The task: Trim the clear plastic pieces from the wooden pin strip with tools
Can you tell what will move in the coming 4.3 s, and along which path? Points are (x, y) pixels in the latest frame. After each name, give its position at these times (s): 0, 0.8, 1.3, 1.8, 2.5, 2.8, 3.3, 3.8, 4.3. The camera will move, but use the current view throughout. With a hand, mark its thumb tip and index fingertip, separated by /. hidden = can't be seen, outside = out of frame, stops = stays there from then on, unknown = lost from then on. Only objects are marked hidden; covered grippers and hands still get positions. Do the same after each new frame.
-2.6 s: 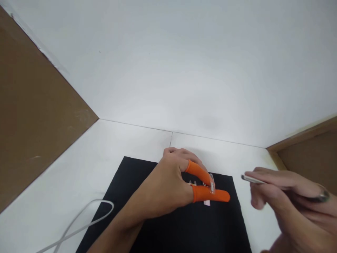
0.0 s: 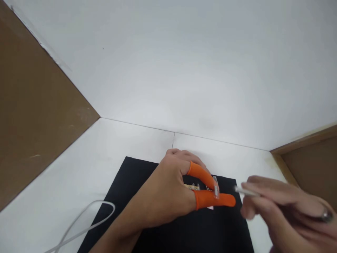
slim metal trimming tool: (258, 196) (246, 206) (251, 223) (254, 200) (258, 177) (245, 215) (247, 206) (247, 214) (248, 209)
right hand: (249, 191)/(253, 186) (239, 204)/(235, 199) (242, 216)/(248, 205) unknown

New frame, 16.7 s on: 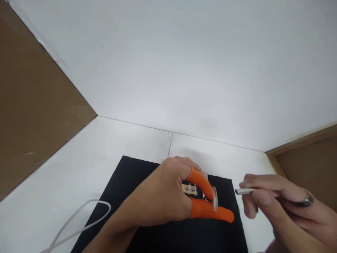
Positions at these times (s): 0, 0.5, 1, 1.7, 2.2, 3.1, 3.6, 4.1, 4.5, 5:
slim metal trimming tool: (255, 191) (248, 189) (306, 224) (247, 221) (237, 222) (231, 218) (228, 214) stops
clear plastic nail piece on a pin: (215, 199) (213, 196) (205, 186) (187, 195) (184, 190) (184, 186) stops
clear plastic nail piece on a pin: hidden hidden hidden (193, 194) (193, 194) (193, 194) (193, 194) (194, 196) (194, 197) (196, 216)
left hand: (216, 212)/(216, 211) (218, 212)/(215, 209) (219, 210)/(205, 200) (191, 210)/(187, 206) (187, 201)/(184, 198) (197, 217)/(191, 194) (200, 215)/(197, 198) (199, 213)/(195, 199) (197, 207)/(196, 200) (203, 228)/(197, 210)
right hand: (249, 193)/(242, 190) (246, 192)/(238, 191) (296, 211)/(282, 208) (249, 216)/(241, 219) (242, 220)/(233, 224) (234, 214)/(229, 221) (227, 213)/(224, 215) stops

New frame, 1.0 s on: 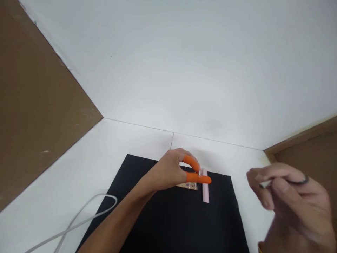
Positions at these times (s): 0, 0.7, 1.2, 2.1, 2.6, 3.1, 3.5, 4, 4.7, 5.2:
slim metal trimming tool: (269, 183) (239, 203) (230, 205) (226, 203) (223, 202) stops
clear plastic nail piece on a pin: (201, 172) (186, 186) (184, 183) (183, 180) stops
clear plastic nail piece on a pin: hidden (191, 184) (191, 184) (191, 184) (191, 184) (192, 186) (192, 186) (193, 198) (193, 198) (183, 221)
left hand: (208, 183)/(198, 178) (190, 196)/(186, 193) (186, 190)/(183, 188) (195, 202)/(189, 183) (198, 200)/(194, 186) (197, 199)/(193, 187) (195, 194)/(194, 187) (199, 207)/(194, 194) (186, 247)/(182, 214) (182, 227)/(182, 222)
right hand: (263, 175)/(254, 174) (240, 198)/(234, 202) (233, 202)/(227, 207) (228, 198)/(225, 206) (223, 199)/(220, 203) (222, 200)/(219, 203) stops

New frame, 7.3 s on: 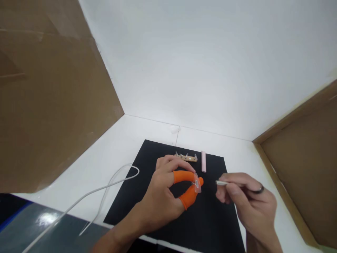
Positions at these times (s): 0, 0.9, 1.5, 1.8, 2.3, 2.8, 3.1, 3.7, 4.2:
slim metal trimming tool: (226, 183) (226, 124) (203, 123) (202, 121) (199, 128) (196, 127) (201, 123) (202, 124) (199, 127)
clear plastic nail piece on a pin: (197, 185) (200, 132) (187, 123) (185, 119) (187, 124) (187, 124) (187, 125) (189, 127) (191, 125)
left hand: (196, 182)/(198, 188) (202, 132)/(200, 134) (189, 124)/(188, 124) (187, 119)/(187, 119) (186, 125)/(187, 125) (185, 125)/(187, 126) (184, 126)/(186, 126) (187, 127)/(189, 128) (190, 126)/(191, 126)
right hand: (221, 181)/(216, 181) (226, 124)/(219, 125) (206, 123)/(203, 119) (201, 124)/(201, 118) (198, 131)/(196, 121) (196, 127)/(193, 127) (200, 124)/(196, 125) stops

